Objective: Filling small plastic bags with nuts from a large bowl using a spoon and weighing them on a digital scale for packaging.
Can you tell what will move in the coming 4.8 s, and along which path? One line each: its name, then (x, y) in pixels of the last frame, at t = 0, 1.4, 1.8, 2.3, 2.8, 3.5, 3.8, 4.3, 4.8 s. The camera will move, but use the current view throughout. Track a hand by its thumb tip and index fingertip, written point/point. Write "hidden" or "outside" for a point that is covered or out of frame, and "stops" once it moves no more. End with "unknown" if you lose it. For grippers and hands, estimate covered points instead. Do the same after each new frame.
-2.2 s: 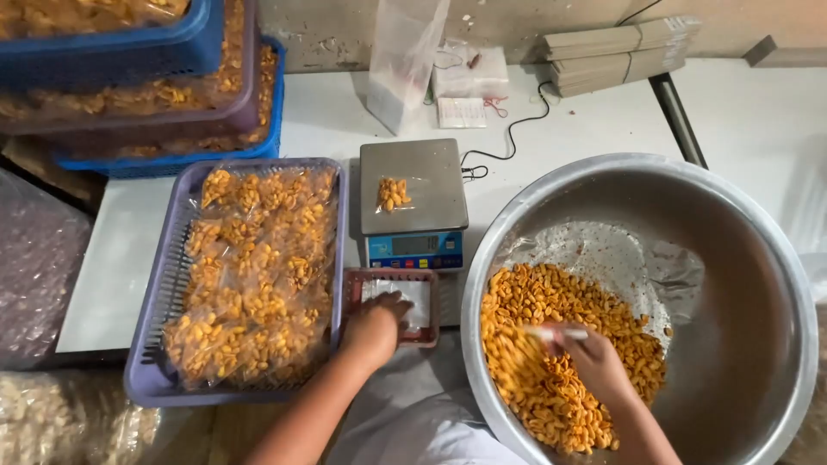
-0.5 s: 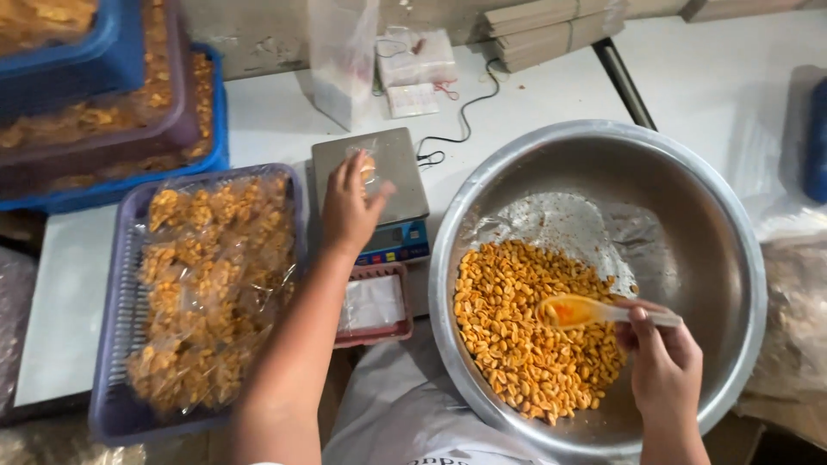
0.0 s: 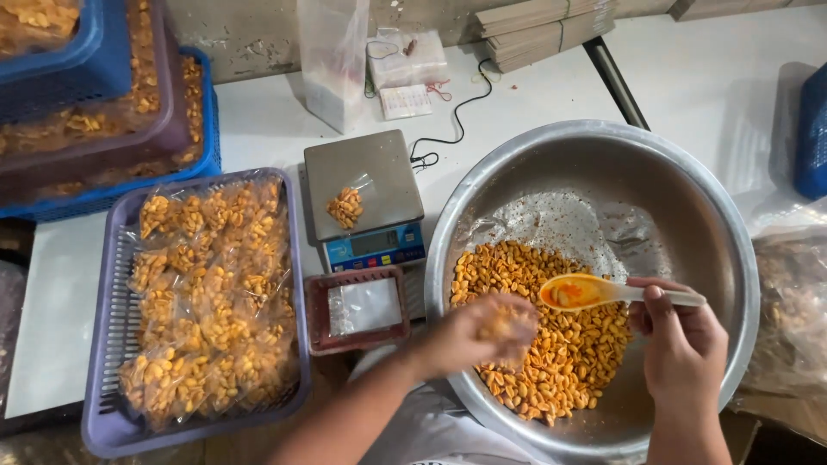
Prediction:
white plastic spoon: (614, 293) (609, 295) (543, 311) (608, 289) (547, 339) (549, 344) (550, 347) (554, 342) (561, 317)
small clear bag of nuts: (504, 323) (335, 177) (335, 177) (335, 177) (335, 177) (488, 292) (500, 313) (498, 322) (336, 162)
small clear bag of nuts: (346, 205) (451, 256) (485, 292) (509, 324) (427, 269) (327, 202) (327, 202) (327, 202) (400, 249)
left hand: (519, 351)/(533, 315) (470, 261)/(470, 247) (499, 309)/(505, 267) (508, 356)/(521, 305) (373, 214)/(381, 209) (489, 285)/(489, 260) (504, 307)/(509, 274) (496, 288)/(506, 290) (366, 179)/(352, 164)
right hand: (651, 288)/(634, 284) (645, 291)/(630, 287) (563, 308)/(552, 305) (645, 297)/(629, 286) (562, 334)/(553, 329) (562, 341)/(551, 339) (561, 343)/(548, 341) (557, 345)/(550, 342) (583, 315)/(571, 314)

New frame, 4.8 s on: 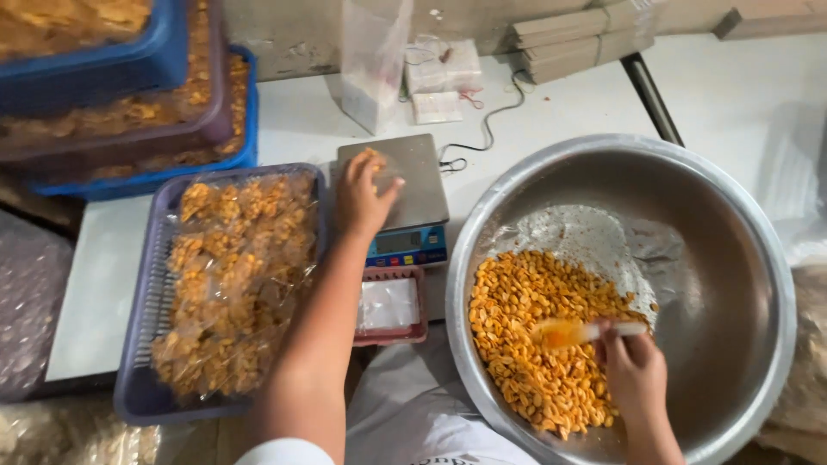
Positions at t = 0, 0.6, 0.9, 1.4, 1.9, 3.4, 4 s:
white plastic spoon: (584, 332) (637, 303) (644, 297) (649, 333) (635, 320) (641, 339) (656, 352)
small clear bag of nuts: (370, 163) (372, 164) (372, 164) (372, 164) (484, 242) (379, 202) (379, 202)
small clear bag of nuts: (428, 250) (536, 330) (536, 327) (453, 257) (373, 189) (513, 301) (530, 324)
left hand: (397, 181)/(385, 166) (533, 356)/(554, 310) (548, 358)/(557, 312) (386, 202)/(395, 173) (471, 237)/(477, 243) (514, 294)/(512, 272) (528, 313)/(546, 292)
right hand: (606, 332)/(594, 330) (666, 304)/(649, 297) (681, 292)/(665, 289) (680, 330)/(670, 325) (666, 328)/(660, 316) (676, 347)/(666, 337) (693, 360)/(683, 352)

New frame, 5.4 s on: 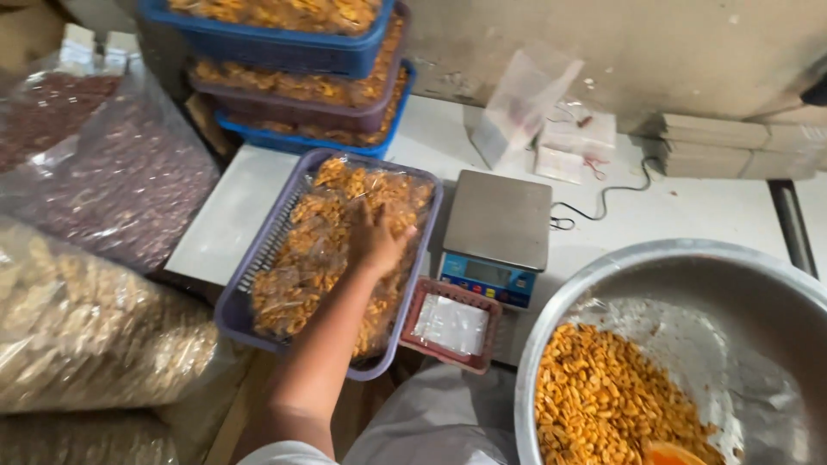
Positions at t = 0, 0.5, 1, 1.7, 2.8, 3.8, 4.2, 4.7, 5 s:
white plastic spoon: hidden hidden hidden (732, 424) (696, 426) (779, 419) (763, 460) (753, 451) (772, 458)
small clear bag of nuts: hidden hidden (520, 312) (641, 393) (519, 237) (519, 237) (519, 237) (618, 363) (641, 433)
small clear bag of nuts: hidden hidden hidden hidden hidden (632, 392) (509, 209) (513, 216) (513, 216)
left hand: (412, 220)/(391, 199) (464, 335)/(465, 332) (536, 321)/(537, 324) (630, 387)/(641, 385) (487, 305)/(491, 313) (633, 377)/(650, 388) (532, 243)/(531, 233) (628, 385)/(643, 376) (630, 464)/(660, 424)

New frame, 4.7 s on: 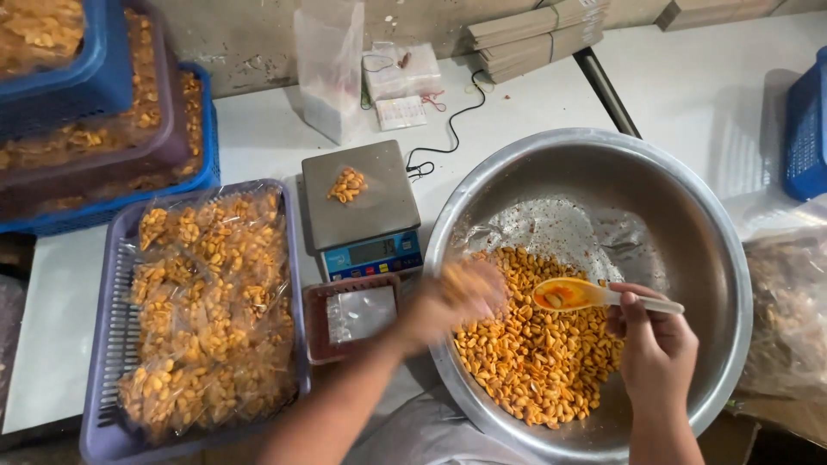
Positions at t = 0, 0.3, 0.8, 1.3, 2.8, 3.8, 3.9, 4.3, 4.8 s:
white plastic spoon: (601, 296) (604, 299) (611, 313) (615, 318) (557, 337) (619, 293) (631, 300) (622, 307) (601, 303)
small clear bag of nuts: (468, 284) (521, 327) (432, 268) (342, 209) hidden (505, 337) (458, 281) (344, 187) (182, 242)
small clear bag of nuts: (348, 185) (348, 185) (348, 185) (452, 240) (358, 201) (330, 185) (330, 185) (330, 185) hidden
left hand: (486, 298)/(493, 284) (523, 357)/(535, 310) (359, 233)/(372, 209) (435, 225)/(437, 225) (385, 203)/(373, 188) (505, 325)/(520, 319) (456, 286)/(466, 279) (356, 197)/(354, 180) (201, 234)/(184, 231)
right hand: (628, 297)/(614, 291) (638, 318)/(624, 301) (634, 317)/(629, 307) (641, 321)/(633, 312) (577, 342)/(567, 329) (651, 287)/(639, 284) (658, 291)/(648, 288) (650, 297)/(639, 295) (631, 296)/(617, 292)

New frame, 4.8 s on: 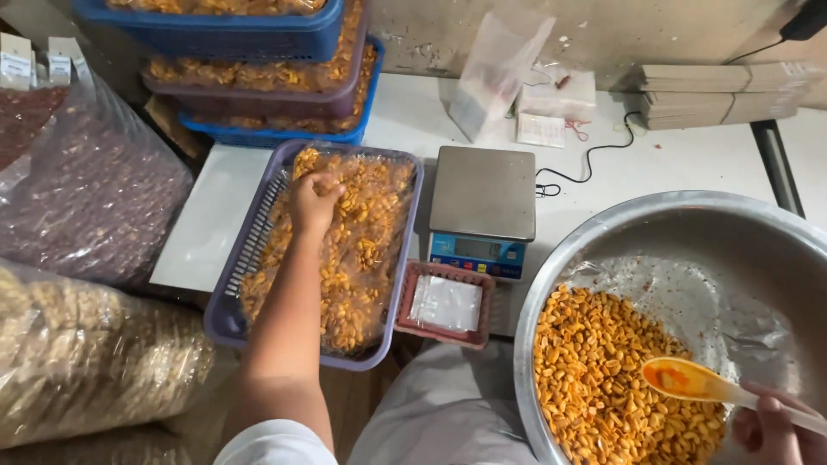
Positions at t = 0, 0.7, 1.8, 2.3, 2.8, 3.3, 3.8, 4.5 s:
white plastic spoon: (721, 390) (623, 405) (727, 409) (655, 413) (679, 371) (719, 351) outside (792, 415)
small clear bag of nuts: hidden (446, 301) (578, 272) (476, 209) (476, 209) (476, 209) (476, 209) (504, 234)
small clear bag of nuts: hidden hidden hidden hidden (466, 301) (619, 363) (638, 328) (493, 179)
left hand: (343, 183)/(331, 176) (442, 312)/(462, 302) (579, 272)/(588, 277) (493, 272)/(494, 252) (455, 285)/(474, 284) (616, 370)/(614, 369) (632, 308)/(647, 323) (500, 228)/(497, 226)
right hand: (765, 397)/(745, 387) (628, 409)/(608, 403) (749, 431)/(740, 420) (686, 421)/(663, 415) (707, 370)/(688, 364) (757, 369)/(736, 356) outside outside/(823, 428)

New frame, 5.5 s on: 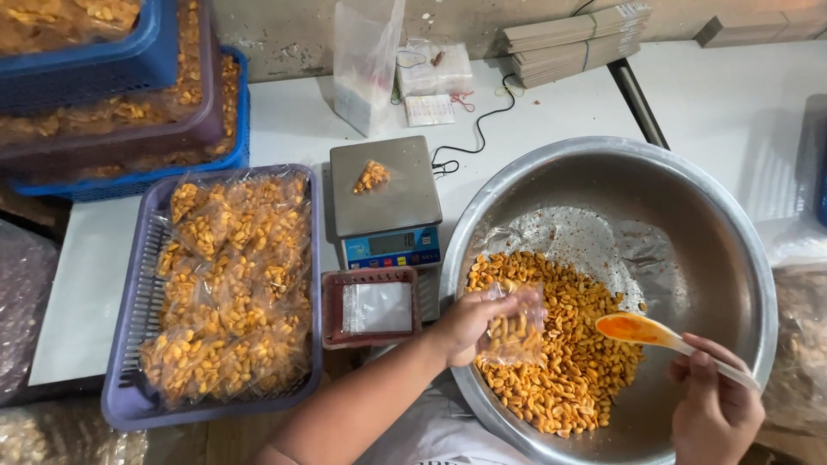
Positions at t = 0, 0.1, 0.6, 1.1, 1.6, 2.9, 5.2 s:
white plastic spoon: (672, 341) (643, 341) (601, 341) (633, 311) (629, 303) (637, 321) (586, 382)
small clear bag of nuts: (513, 327) (513, 339) (446, 267) (370, 188) (370, 188) (466, 226) (179, 204)
small clear bag of nuts: (372, 176) (372, 176) (372, 176) (477, 242) (531, 334) (384, 193) hidden
left hand: (516, 301)/(536, 300) (514, 303)/(536, 315) (389, 210)/(395, 186) (462, 235)/(472, 242) (532, 371)/(545, 309) (441, 210)/(451, 204) (209, 207)/(184, 190)
right hand: (697, 350)/(689, 342) (665, 352)/(658, 341) (620, 348)/(608, 337) (659, 311)/(643, 304) (657, 301)/(641, 296) (666, 325)/(658, 316) (613, 396)/(599, 380)

